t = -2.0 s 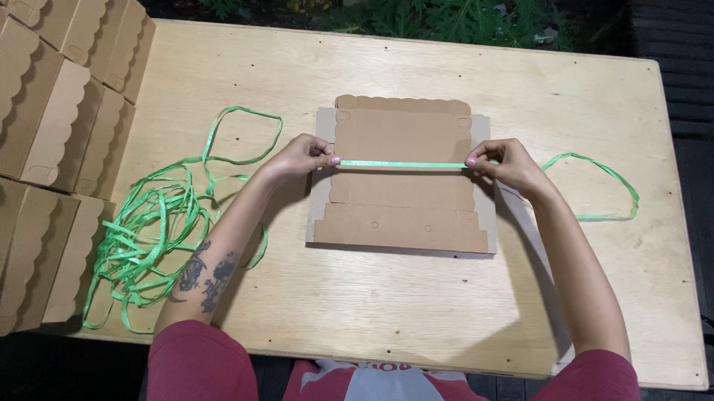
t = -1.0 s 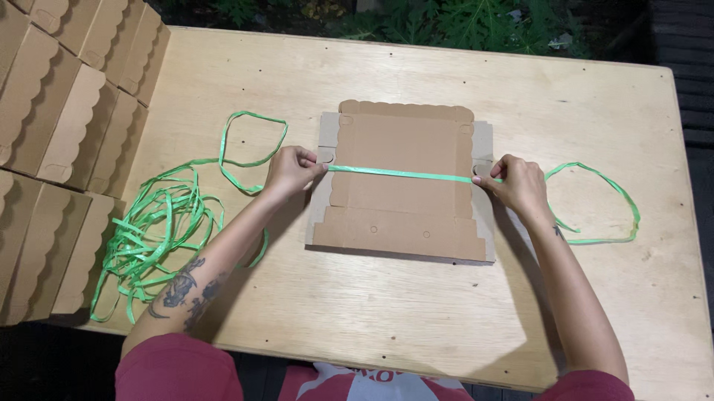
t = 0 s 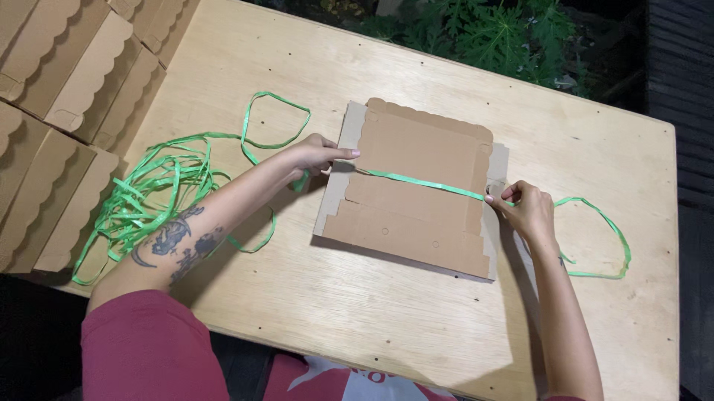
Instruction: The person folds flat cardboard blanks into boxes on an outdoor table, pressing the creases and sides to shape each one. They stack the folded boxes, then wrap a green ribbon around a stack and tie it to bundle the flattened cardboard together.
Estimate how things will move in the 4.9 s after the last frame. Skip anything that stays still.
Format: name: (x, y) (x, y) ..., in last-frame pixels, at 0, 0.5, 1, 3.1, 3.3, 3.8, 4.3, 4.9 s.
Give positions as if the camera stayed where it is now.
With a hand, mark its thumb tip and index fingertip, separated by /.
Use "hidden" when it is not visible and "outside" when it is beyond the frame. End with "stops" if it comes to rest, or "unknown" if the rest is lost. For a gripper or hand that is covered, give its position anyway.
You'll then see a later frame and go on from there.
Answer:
stack of flat cardboard box blanks: (412, 189) (416, 184) (418, 181) (410, 213) stops
length of green ribbon: (422, 183) (423, 180) (418, 185) (359, 108) (348, 101) (345, 103) (312, 179) (508, 62)
left hand: (355, 157)/(347, 161) (361, 172)/(365, 156) (350, 175)/(355, 153) (367, 42)/outside (353, 110)/(325, 108) (347, 105)/(337, 108) (242, 40)/(262, 44) (494, 55)/(504, 67)
right hand: (486, 200)/(505, 203) (489, 199)/(509, 200) (506, 200)/(497, 196) (523, 96)/(543, 81) (523, 135)/(543, 138) (492, 153)/(498, 160) outside (529, 3)/(530, 3)

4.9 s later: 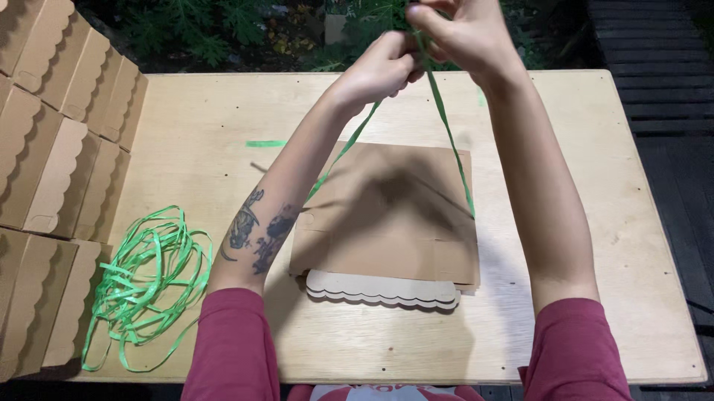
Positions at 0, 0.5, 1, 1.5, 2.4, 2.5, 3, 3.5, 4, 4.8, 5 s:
length of green ribbon: (424, 61) (401, 85) (396, 111) (405, 102) (387, 210) (387, 212) (388, 218) (387, 213) (387, 216) (415, 207) (418, 217)
left hand: (411, 59)/(424, 67) (391, 43)/(406, 68) (375, 78)/(389, 70) (385, 95)/(400, 87) (194, 178)/(208, 180) (186, 177)/(197, 180) (340, 234)/(324, 223) (337, 218)/(336, 214) (332, 219)/(328, 217) (380, 143)/(371, 142) (386, 145)/(377, 144)
right hand: (420, 9)/(422, 8) (421, 27)/(434, 39) (462, 186)/(444, 166) (417, 82)/(415, 47) (573, 175)/(565, 179) (581, 173)/(570, 184) (541, 145)/(509, 161) (443, 203)/(445, 197) (453, 210)/(463, 211) (447, 226)/(452, 229) (439, 237)/(446, 237)

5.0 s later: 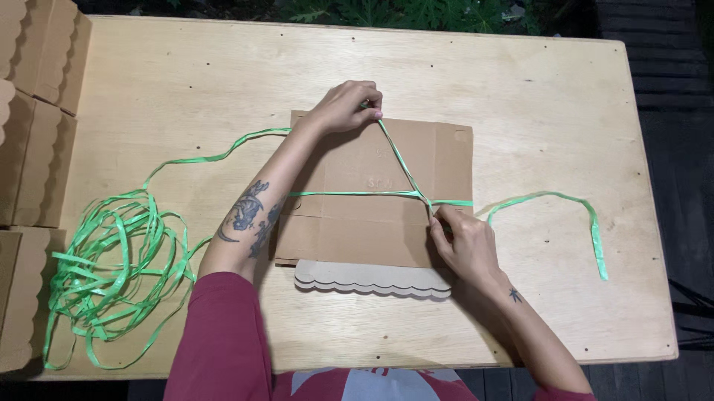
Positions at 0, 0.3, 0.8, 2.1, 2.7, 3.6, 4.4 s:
stack of flat cardboard box blanks: (375, 200) (376, 201) (377, 200) (376, 200) (376, 200) (388, 166) (388, 220)
length of green ribbon: (413, 195) (402, 183) (369, 196) (372, 189) (372, 188) (396, 187) (371, 202)
left hand: (380, 114)/(371, 113) (333, 151)/(326, 151) (335, 210)/(323, 193) (361, 245)/(356, 242) (392, 282)/(372, 264) (359, 271)/(362, 268) (303, 131)/(302, 131)
right hand: (435, 217)/(441, 217) (436, 163)/(441, 161) (409, 133)/(410, 130) (391, 155)/(396, 149) (376, 149)/(388, 118) (436, 125)/(467, 85) (432, 260)/(441, 254)

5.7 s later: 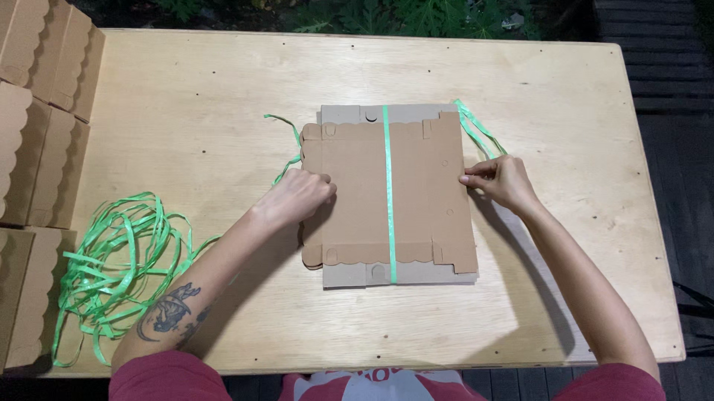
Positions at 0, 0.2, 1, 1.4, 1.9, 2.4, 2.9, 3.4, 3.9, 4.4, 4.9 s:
length of green ribbon: (389, 194) (389, 195) (389, 176) (386, 176) (385, 176) (385, 177) (388, 180) (389, 172) (387, 173) stops
left hand: (320, 195)/(320, 194) (319, 184)/(317, 180) (406, 143)/(400, 138) (402, 139)/(408, 140) (383, 151)/(385, 140) (384, 166)/(377, 179) (381, 172)/(393, 173) (378, 166)/(380, 177) (377, 166)/(374, 175) (377, 167)/(379, 174) (374, 171)/(381, 173)
right hand: (465, 182)/(469, 178) (495, 179)/(503, 170) (400, 89)/(387, 88) (398, 142)/(388, 129) (407, 141)/(396, 123) (415, 169)/(414, 170) (436, 157)/(433, 165) (500, 222)/(489, 223) (422, 160)/(417, 159) (389, 177)/(392, 164) (391, 180)/(387, 167)

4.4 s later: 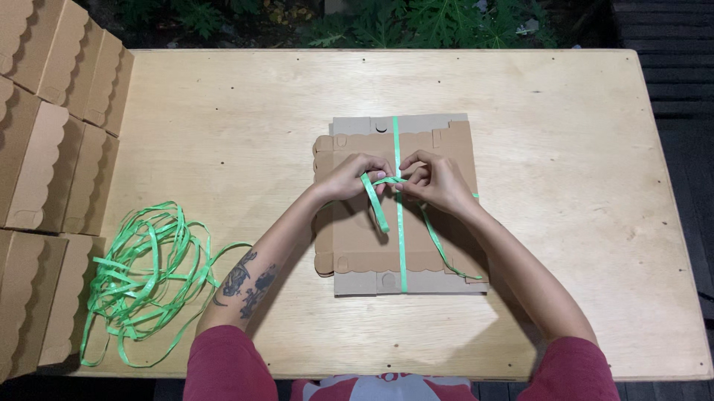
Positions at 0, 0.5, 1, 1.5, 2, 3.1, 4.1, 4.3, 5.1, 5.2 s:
stack of flat cardboard box blanks: (400, 203) (400, 203) (400, 203) (400, 203) (400, 203) (400, 203) (416, 201) (415, 200) (381, 224) (381, 225)
length of green ribbon: (398, 184) (398, 187) (399, 182) (398, 190) (396, 199) (404, 197) (414, 199) (413, 200) (376, 220) (377, 220)
left hand: (389, 176)/(391, 183) (385, 180)/(393, 182) (382, 183)/(391, 177) (376, 209)/(366, 202) (386, 239)/(381, 227) (410, 214)/(404, 210) (417, 221)/(412, 213) (415, 226)/(410, 219) (356, 205)/(348, 201) (359, 209)/(353, 205)
right hand: (401, 185)/(403, 172) (403, 188)/(399, 175) (413, 178)/(409, 170) (435, 155)/(443, 151) (397, 146)/(408, 141) (410, 144)/(420, 138) (418, 137)/(426, 121) (427, 157)/(431, 122) (440, 245)/(474, 231) (436, 241)/(463, 232)

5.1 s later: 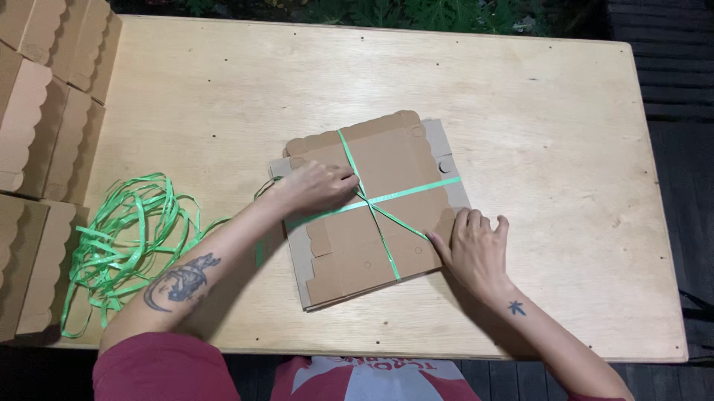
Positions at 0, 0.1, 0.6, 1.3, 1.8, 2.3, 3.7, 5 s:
length of green ribbon: (369, 203) (370, 203) (370, 207) (370, 207) (369, 210) (373, 207) (380, 203) (384, 201)
left hand: (350, 187)/(341, 183) (352, 191)/(346, 187) (360, 199)/(354, 190) (358, 194)/(354, 193) (359, 191)/(355, 189) (360, 192)/(357, 190) (351, 181)/(362, 186) (388, 182)/(391, 178)
right hand: (431, 230)/(466, 217) (428, 225)/(454, 217) (382, 225)/(386, 215) (390, 227)/(395, 216) (378, 223)/(370, 212) (386, 207)/(380, 200) (400, 181)/(403, 187) (389, 185)/(392, 174)

